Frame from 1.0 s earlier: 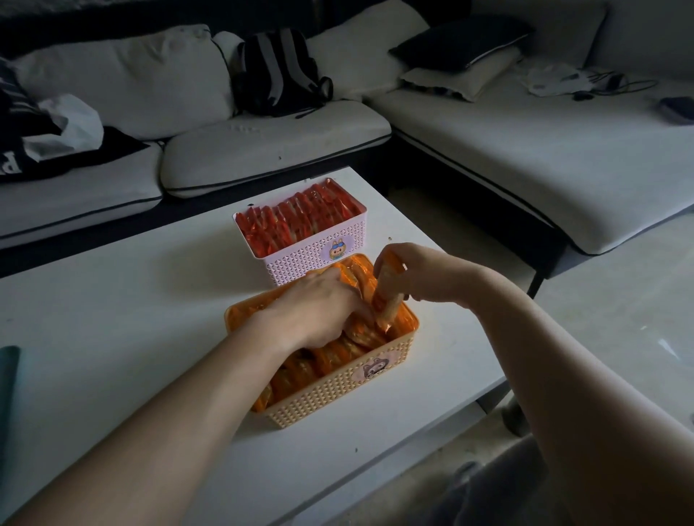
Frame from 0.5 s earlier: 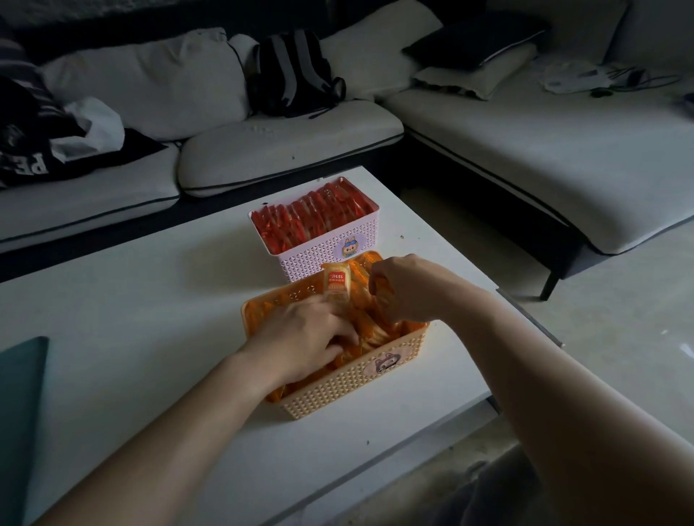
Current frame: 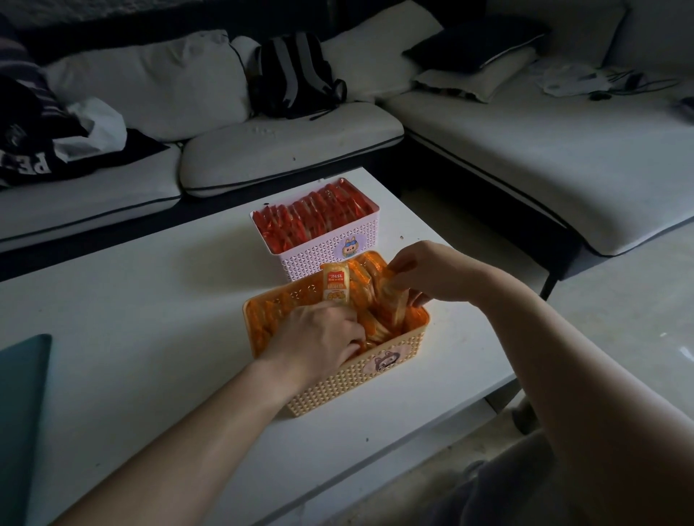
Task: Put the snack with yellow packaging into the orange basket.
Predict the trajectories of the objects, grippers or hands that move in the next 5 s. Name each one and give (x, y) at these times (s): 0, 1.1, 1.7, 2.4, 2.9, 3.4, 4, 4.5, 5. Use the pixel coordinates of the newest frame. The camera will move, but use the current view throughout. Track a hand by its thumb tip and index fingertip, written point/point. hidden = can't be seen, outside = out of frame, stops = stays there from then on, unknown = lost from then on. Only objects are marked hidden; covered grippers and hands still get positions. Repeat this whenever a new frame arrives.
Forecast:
yellow snack packet: (336, 285) (336, 285) (336, 285) (340, 278) (379, 254) (385, 272) (375, 280) hidden hidden
left hand: (368, 337)/(366, 335) (364, 332)/(388, 308) (376, 306)/(396, 302) (352, 282)/(312, 267) (368, 263)/(367, 256) (354, 291)/(360, 285) (350, 283)/(358, 278) (373, 290)/(369, 290) (266, 324)/(241, 329)
right hand: (389, 279)/(383, 275) (396, 275)/(387, 288) (388, 293)/(380, 286) (387, 262)/(388, 258) (374, 227)/(378, 218) (394, 259)/(375, 257) (386, 278)/(366, 256) (378, 273)/(370, 268) (384, 275)/(390, 280)

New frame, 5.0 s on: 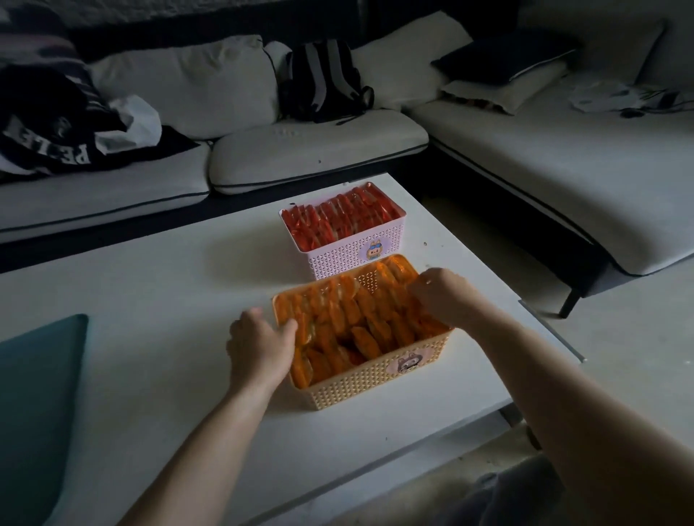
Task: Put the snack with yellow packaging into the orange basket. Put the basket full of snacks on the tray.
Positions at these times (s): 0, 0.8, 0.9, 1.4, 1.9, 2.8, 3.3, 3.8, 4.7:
orange basket of snacks: (362, 332) (32, 410) outside outside outside stops
pink basket of red snacks: (345, 230) (345, 230) (345, 230) (345, 230) (345, 230) (337, 241) (268, 303) (199, 357) outside
left hand: (294, 318)/(269, 321) outside outside outside outside (200, 308)/(202, 294) (172, 337)/(177, 343) (32, 404)/(37, 430) outside
right hand: (411, 278)/(415, 284) (120, 347)/(125, 369) (71, 357)/(76, 378) (40, 340)/(44, 357) (64, 334)/(68, 350) (266, 281)/(268, 258) (287, 278)/(297, 265) (193, 310)/(216, 329) outside/(23, 398)

